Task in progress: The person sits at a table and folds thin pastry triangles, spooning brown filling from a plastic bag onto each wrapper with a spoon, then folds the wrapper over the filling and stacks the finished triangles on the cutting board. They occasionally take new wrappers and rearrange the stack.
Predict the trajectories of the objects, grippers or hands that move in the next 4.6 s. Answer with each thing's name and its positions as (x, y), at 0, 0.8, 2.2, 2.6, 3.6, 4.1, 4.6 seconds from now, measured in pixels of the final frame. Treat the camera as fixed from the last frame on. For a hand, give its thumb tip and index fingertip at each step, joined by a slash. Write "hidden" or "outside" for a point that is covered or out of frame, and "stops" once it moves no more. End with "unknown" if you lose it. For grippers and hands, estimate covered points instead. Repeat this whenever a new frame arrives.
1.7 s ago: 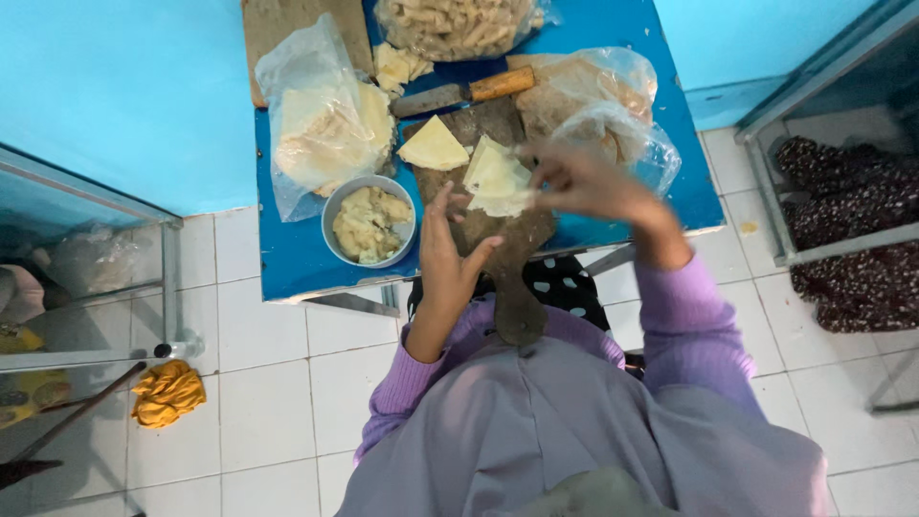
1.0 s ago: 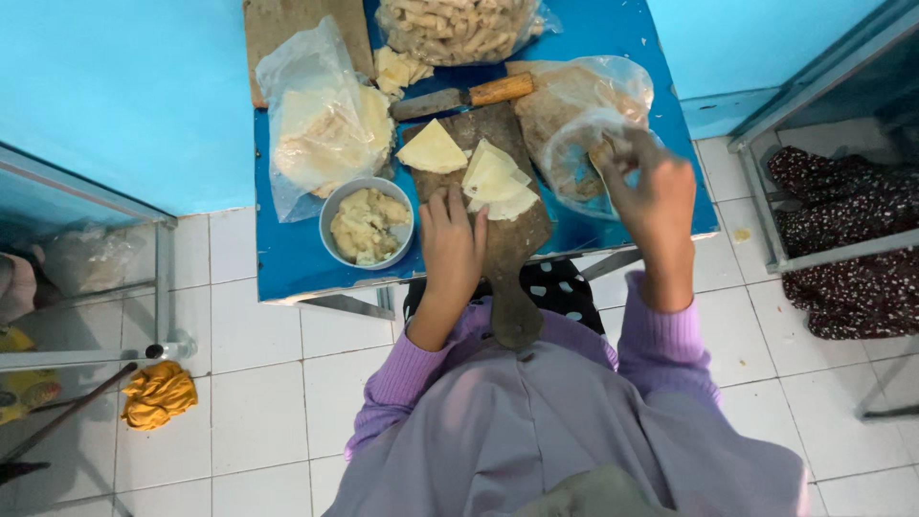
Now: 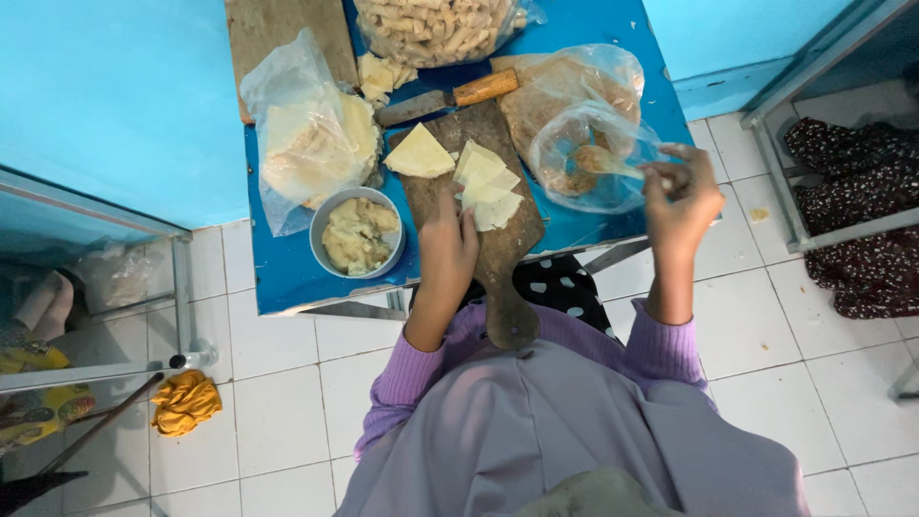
pale plastic spoon: (615, 165) (505, 216) (592, 162) stops
thin pastry wrapper: (495, 210) (486, 230) (486, 227) (484, 223) (477, 222) (475, 219) (473, 214)
left hand: (470, 209)/(462, 188) (459, 235)/(449, 207) (471, 239)/(471, 225) (475, 241)/(476, 229) (478, 251)/(474, 235) (469, 232)/(469, 226) (475, 237)/(474, 225)
right hand: (652, 168)/(669, 148) (541, 218)/(550, 193) (508, 231)/(512, 195) (501, 230)/(502, 192) (496, 235)/(487, 195) (490, 227)/(479, 193) (488, 230)/(468, 196)

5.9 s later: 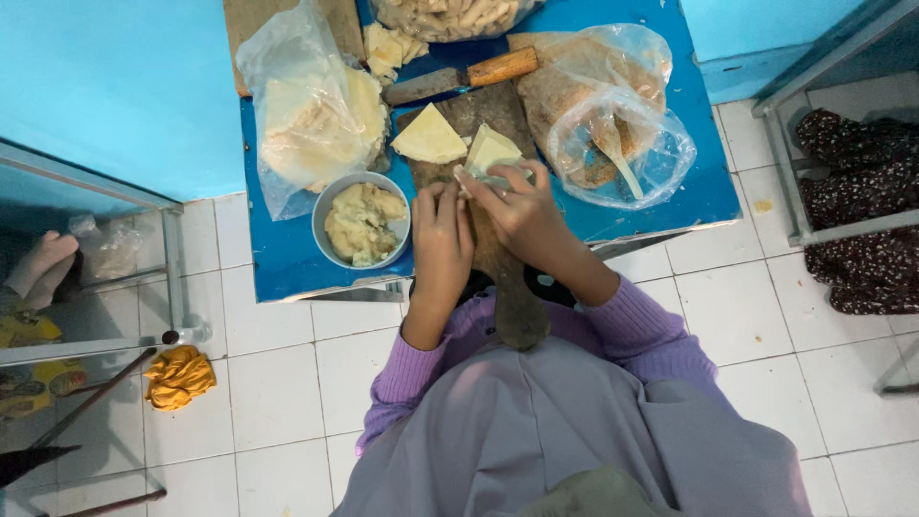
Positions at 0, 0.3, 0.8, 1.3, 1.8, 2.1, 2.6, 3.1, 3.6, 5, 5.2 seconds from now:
pale plastic spoon: (617, 155) (617, 155) (617, 155) (617, 155) (617, 155) (624, 154) (613, 161) (609, 159) (609, 159) (521, 208) (515, 207)
thin pastry wrapper: (467, 191) (472, 185) (509, 200) hidden hidden hidden hidden hidden hidden hidden hidden
thin pastry wrapper: (508, 171) (508, 171) (508, 171) (508, 171) (508, 171) (508, 171) (508, 171) (508, 171) (508, 171) (491, 218) (491, 219)
left hand: (461, 204)/(457, 182) (473, 207)/(452, 171) (498, 216)/(451, 166) (495, 207)/(464, 165) (484, 189)/(465, 176) (488, 178)/(470, 173) (484, 172)/(471, 161) (476, 167)/(467, 155) (477, 166)/(466, 145) (471, 227)/(458, 193) (462, 223)/(449, 188)
right hand: (487, 202)/(463, 172) (486, 194)/(485, 145) (522, 208)/(490, 147) outside (632, 178)/(657, 146) (634, 166)/(651, 137) (633, 158)/(652, 130) (626, 159)/(648, 134) (635, 157)/(658, 130) (564, 197)/(576, 174) (551, 206)/(567, 178)

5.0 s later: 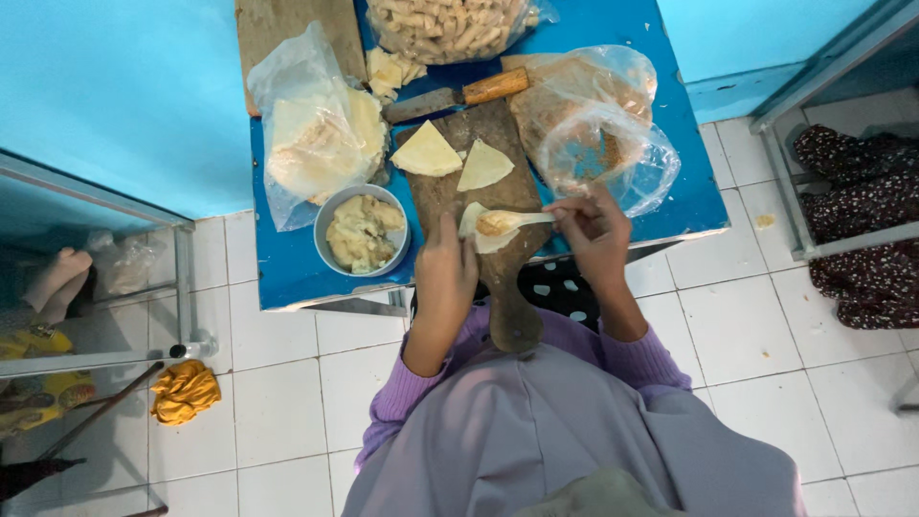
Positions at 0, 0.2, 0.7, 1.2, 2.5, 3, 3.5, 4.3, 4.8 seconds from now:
pale plastic spoon: (517, 220) (511, 219) (535, 208) (605, 166) stops
thin pastry wrapper: (488, 230) (488, 231) (489, 230) (492, 231) (483, 225) (483, 221) (480, 216) (478, 212) (473, 193)
left hand: (469, 239)/(456, 206) (461, 234)/(448, 201) (451, 234)/(451, 202) (472, 241)/(472, 209) (486, 255)/(480, 236) (475, 237)/(473, 225) (477, 238)/(474, 232) (468, 225)/(468, 216) (466, 215)/(456, 183)
right hand: (560, 210)/(571, 188) (548, 219)/(562, 191) (577, 218)/(590, 215) (614, 188)/(635, 169) (497, 247)/(485, 216) (498, 232)/(489, 194) (493, 233)/(479, 198) (488, 219)/(475, 194) (482, 205)/(476, 166)

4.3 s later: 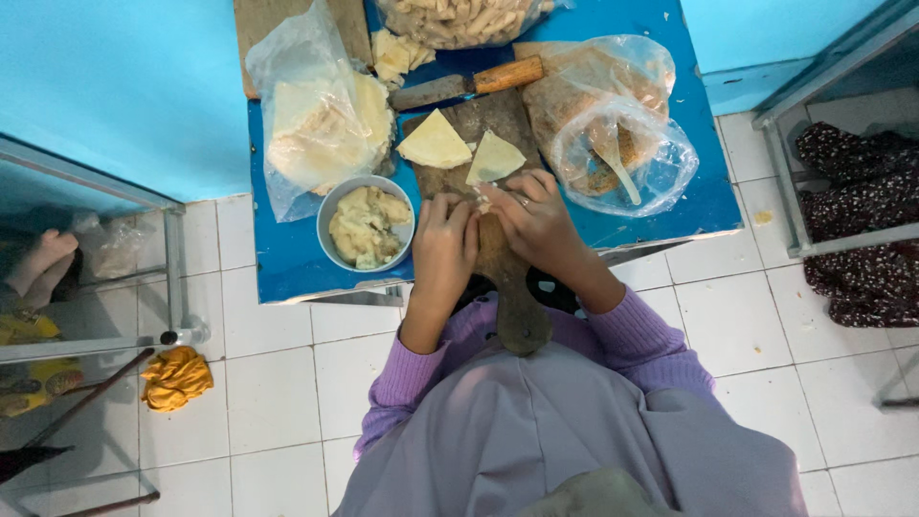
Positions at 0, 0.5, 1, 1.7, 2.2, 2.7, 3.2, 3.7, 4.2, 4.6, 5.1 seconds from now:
pale plastic spoon: (617, 162) (617, 162) (617, 162) (617, 162) (617, 162) (608, 157) (606, 156) (605, 166) (632, 160) (519, 224) (511, 233)
thin pastry wrapper: (482, 205) (478, 185) (492, 209) hidden hidden hidden hidden hidden hidden hidden hidden
thin pastry wrapper: (494, 158) (494, 158) (494, 158) (494, 158) (494, 158) (494, 158) (498, 157) (517, 177) (499, 236) stops
left hand: (473, 218)/(473, 209) (471, 208)/(462, 175) (498, 219)/(474, 179) (503, 184)/(485, 159) (493, 170)/(469, 151) (469, 168)/(461, 154) (470, 171)/(463, 155) (507, 174)/(495, 174) (479, 237)/(466, 221) (477, 236)/(468, 217) (472, 236)/(460, 214)
right hand: (493, 213)/(481, 186) (487, 197)/(482, 158) (508, 218)/(506, 160) (556, 114)/(530, 40) (613, 50)/outside (624, 190)/(641, 160) (620, 180)/(638, 148) (632, 165)/(650, 142) (678, 167)/(707, 147) (557, 215)/(571, 187) (549, 237)/(561, 228)

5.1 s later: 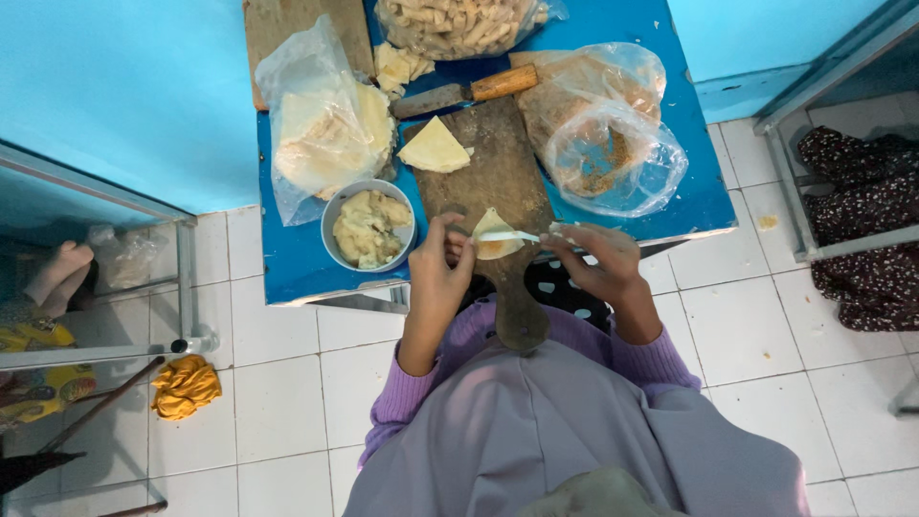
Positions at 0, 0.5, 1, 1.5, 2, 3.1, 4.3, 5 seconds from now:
pale plastic spoon: (511, 236) (631, 169) (624, 171) (521, 227) (518, 223) (613, 170) stops
left hand: (473, 240)/(461, 218) (477, 250)/(469, 223) (478, 249)/(467, 222) (476, 250)/(464, 220) (476, 247)/(468, 222) (494, 256)/(497, 244) (495, 263)/(497, 247) (499, 268)/(494, 247)
right hand: (548, 240)/(559, 230) (666, 168)/(693, 143) (665, 167)/(691, 145) (557, 217)/(575, 196) (564, 217)/(575, 201) (524, 245)/(521, 211) (513, 258)/(509, 230) (508, 253)/(503, 224)

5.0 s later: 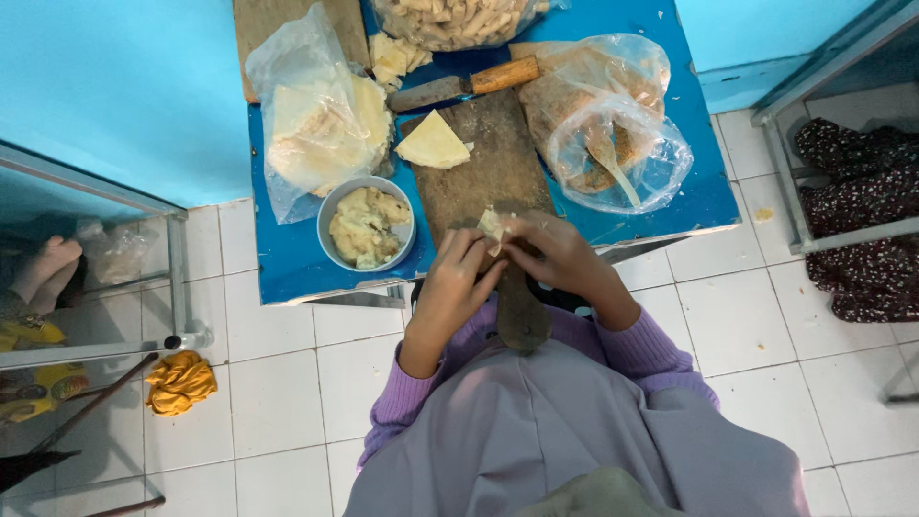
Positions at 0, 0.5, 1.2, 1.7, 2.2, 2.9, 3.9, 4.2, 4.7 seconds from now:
thin pastry wrapper: (492, 228) (491, 225) (487, 221) (487, 216) (485, 226) (478, 200) hidden hidden hidden
stack of triangular pastry wrappers: (432, 142) (432, 142) (432, 142) (432, 142) (432, 142) (432, 142) (432, 142) (424, 133) (437, 169)
left hand: (499, 265)/(494, 244) (484, 250)/(488, 239) (486, 247)/(484, 238) (479, 233)/(480, 227) (480, 235)/(479, 225) (469, 219)/(462, 186) (484, 231)/(472, 198) (486, 231)/(476, 204) (466, 224)/(456, 198)
right hand: (507, 249)/(503, 220) (505, 246)/(499, 214) (501, 241)/(487, 199) (497, 228)/(482, 187) (495, 231)/(482, 198) (491, 207)/(492, 161) (472, 12)/outside (451, 169)/(404, 114) (469, 166)/(466, 114)

